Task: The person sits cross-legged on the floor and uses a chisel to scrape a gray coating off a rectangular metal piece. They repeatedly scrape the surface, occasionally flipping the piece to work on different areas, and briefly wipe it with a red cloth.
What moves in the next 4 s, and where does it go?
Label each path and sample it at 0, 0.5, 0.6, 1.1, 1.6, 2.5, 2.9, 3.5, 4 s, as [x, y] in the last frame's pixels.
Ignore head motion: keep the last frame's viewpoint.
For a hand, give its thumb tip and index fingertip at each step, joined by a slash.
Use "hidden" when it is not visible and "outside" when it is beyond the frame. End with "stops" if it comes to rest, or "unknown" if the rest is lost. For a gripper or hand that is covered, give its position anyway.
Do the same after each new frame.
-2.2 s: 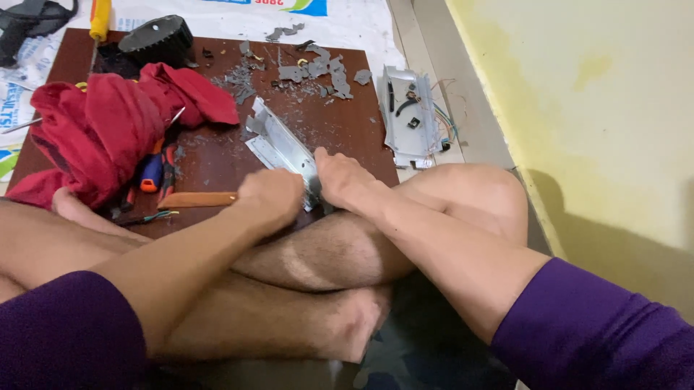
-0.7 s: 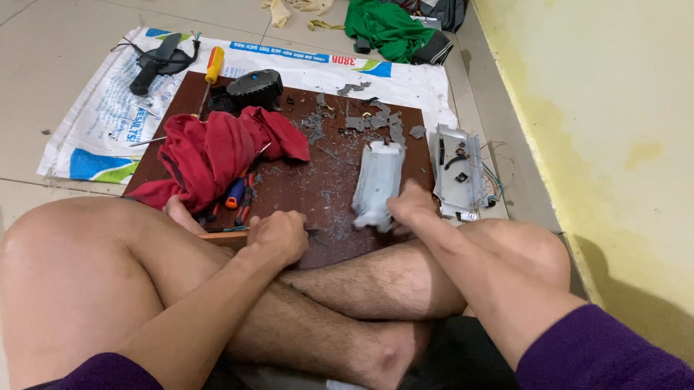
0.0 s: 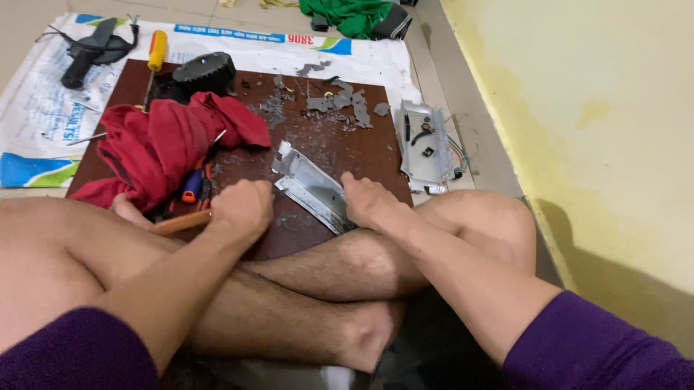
wooden-handled scraping blade: [207, 218] [213, 203] [209, 190] [203, 199] [203, 190] [210, 196] [215, 203] [207, 211] [206, 205]
left hand: [254, 197]/[261, 205] [258, 189]/[259, 192] [255, 188]/[255, 196] [248, 187]/[249, 194] [249, 185]/[248, 191] [256, 186]/[258, 192] [262, 190]/[262, 194] [254, 187]/[250, 193] [254, 176]/[250, 177]
right hand: [357, 203]/[352, 185] [351, 210]/[344, 196] [351, 210]/[344, 197] [348, 210]/[343, 195] [346, 213]/[342, 196] [342, 211]/[341, 193] [342, 212]/[342, 193] [345, 210]/[341, 193] [324, 206]/[341, 205]

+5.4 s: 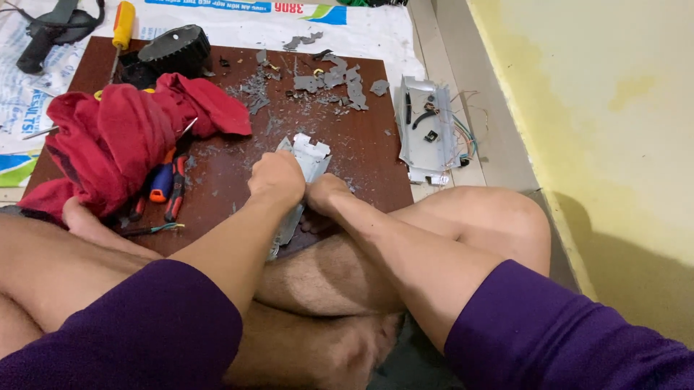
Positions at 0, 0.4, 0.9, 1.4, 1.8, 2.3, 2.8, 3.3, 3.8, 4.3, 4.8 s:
rectangular metal casing with gray coating: [299, 190] [300, 189] [300, 192] [298, 196] [296, 198] [289, 198] [310, 181] [289, 178] [322, 178] [331, 174] [322, 171]
wooden-handled scraping blade: hidden hidden hidden hidden hidden hidden [147, 228] [171, 186] [153, 230] [144, 254] [144, 254]
blue and orange screwdriver: [163, 180] [163, 180] [163, 180] [163, 180] [163, 180] [163, 180] [163, 180] [163, 180] [163, 180] [174, 175] [185, 170]
left hand: [281, 165]/[283, 174] [282, 165]/[281, 173] [283, 164]/[280, 170] [290, 165]/[285, 174] [292, 175]/[285, 176] [295, 173]/[286, 177] [238, 192]/[249, 189] [249, 177]/[245, 182] [234, 189]/[243, 192] [214, 175]/[202, 174] [187, 177]/[169, 173]
right hand: [289, 187]/[316, 193] [301, 185]/[310, 209] [304, 186]/[317, 194] [308, 189]/[312, 211] [283, 194]/[318, 201] [286, 201]/[307, 211] [326, 187]/[336, 163] [314, 186]/[308, 168] [338, 179]/[351, 164] [337, 179]/[356, 175] [335, 184]/[354, 168]

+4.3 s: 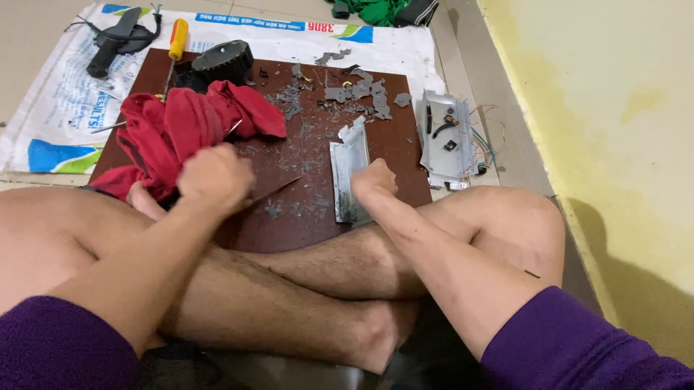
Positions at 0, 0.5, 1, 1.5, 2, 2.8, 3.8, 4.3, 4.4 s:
rectangular metal casing with gray coating: [348, 171] [340, 168] [346, 161] [353, 151] [353, 156] [350, 155] [351, 155] [345, 152] [341, 156]
blue and orange screwdriver: [209, 165] [219, 160] [194, 171] stops
left hand: [241, 168]/[229, 168] [217, 169]/[200, 166] [185, 178]/[173, 176] [278, 194]/[276, 195] [322, 218]/[327, 215] [331, 222]/[336, 229] [339, 211]/[343, 214] [333, 192]/[334, 200] [332, 206]/[336, 213]
right hand: [354, 176]/[372, 173] [352, 180]/[370, 166] [358, 178]/[374, 168] [360, 176]/[374, 167] [352, 180]/[378, 157] [349, 177]/[374, 142] [348, 184]/[377, 150] [347, 182]/[370, 156] [343, 186]/[371, 155]

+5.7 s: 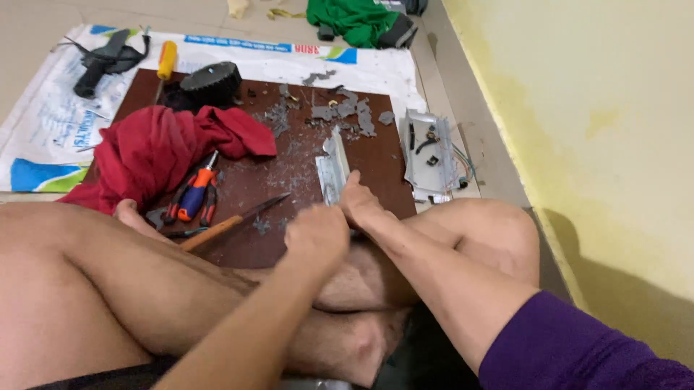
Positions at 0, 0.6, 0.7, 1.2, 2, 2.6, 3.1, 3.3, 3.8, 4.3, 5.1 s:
rectangular metal casing with gray coating: [333, 171] [328, 177] [329, 172] [335, 177] [327, 181] [334, 179] [318, 188] [355, 202] [339, 202] [350, 205] [346, 207]
long thin screwdriver: hidden hidden hidden hidden [302, 229] [308, 222] [296, 227] [290, 229] [284, 233] [284, 229] [310, 232]
left hand: [323, 222]/[331, 232] [324, 244]/[329, 251] [323, 240]/[327, 246] [310, 259]/[314, 265] [277, 251]/[284, 258] [298, 248]/[298, 230] [282, 263]/[284, 248] [275, 262]/[281, 252] [270, 243]/[279, 245] [266, 249]/[279, 246] [295, 260]/[295, 263]
right hand: [343, 199]/[362, 172] [336, 205]/[353, 176] [339, 203]/[354, 176] [329, 193]/[359, 187] [354, 189]/[340, 139] [352, 207]/[339, 182] [329, 223]/[323, 195] [330, 226]/[336, 198] [360, 213]/[328, 195] [363, 220]/[361, 199] [346, 236]/[356, 204]

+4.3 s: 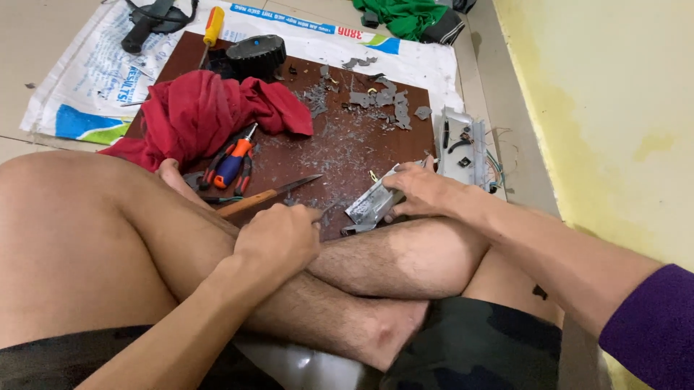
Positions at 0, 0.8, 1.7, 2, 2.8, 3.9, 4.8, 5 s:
long thin screwdriver: [324, 211] [347, 218] [347, 222] [343, 224] [354, 218] [327, 228] stops
left hand: [307, 228]/[316, 227] [331, 243]/[329, 247] [328, 239]/[336, 224] [324, 240]/[329, 234] [347, 227]/[338, 232] [301, 241]/[301, 249] [299, 265]/[301, 264] [297, 265]/[301, 259]
right hand: [392, 214]/[391, 193] [377, 227]/[389, 197] [380, 223]/[390, 199] [379, 227]/[390, 202] [384, 224]/[394, 199] [372, 229]/[388, 197] stops

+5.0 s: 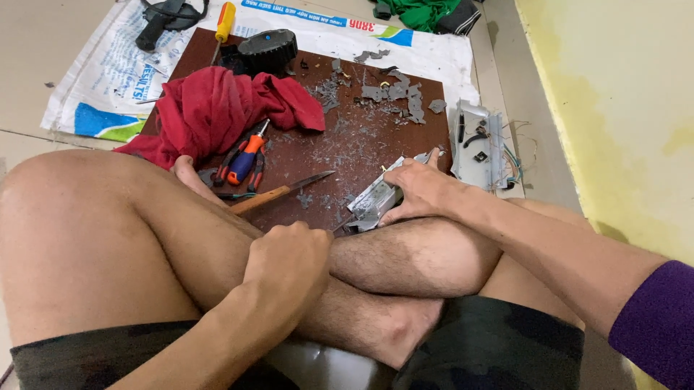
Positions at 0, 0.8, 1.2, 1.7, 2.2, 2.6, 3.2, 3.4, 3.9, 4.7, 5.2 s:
long thin screwdriver: [335, 229] [339, 227] [347, 226] [355, 214] [338, 224] [335, 225] [336, 228] [337, 228] [334, 225] [330, 226] [315, 208]
left hand: [305, 263]/[308, 257] [303, 258]/[310, 262] [312, 251]/[318, 258] [335, 232]/[337, 238] [308, 240]/[312, 248] [305, 237]/[308, 247] [307, 244]/[309, 250] [308, 248]/[310, 253] [310, 247]/[311, 248] [312, 243]/[316, 250] [315, 212]/[320, 212]
right hand: [381, 224]/[398, 193] [382, 224]/[399, 195] [388, 225]/[405, 196] [393, 226]/[408, 196] [385, 222]/[400, 192] [383, 223]/[400, 194] [382, 226]/[398, 195] [383, 225]/[399, 196] [384, 224]/[400, 194] [371, 219]/[388, 164] [363, 185]/[388, 213]

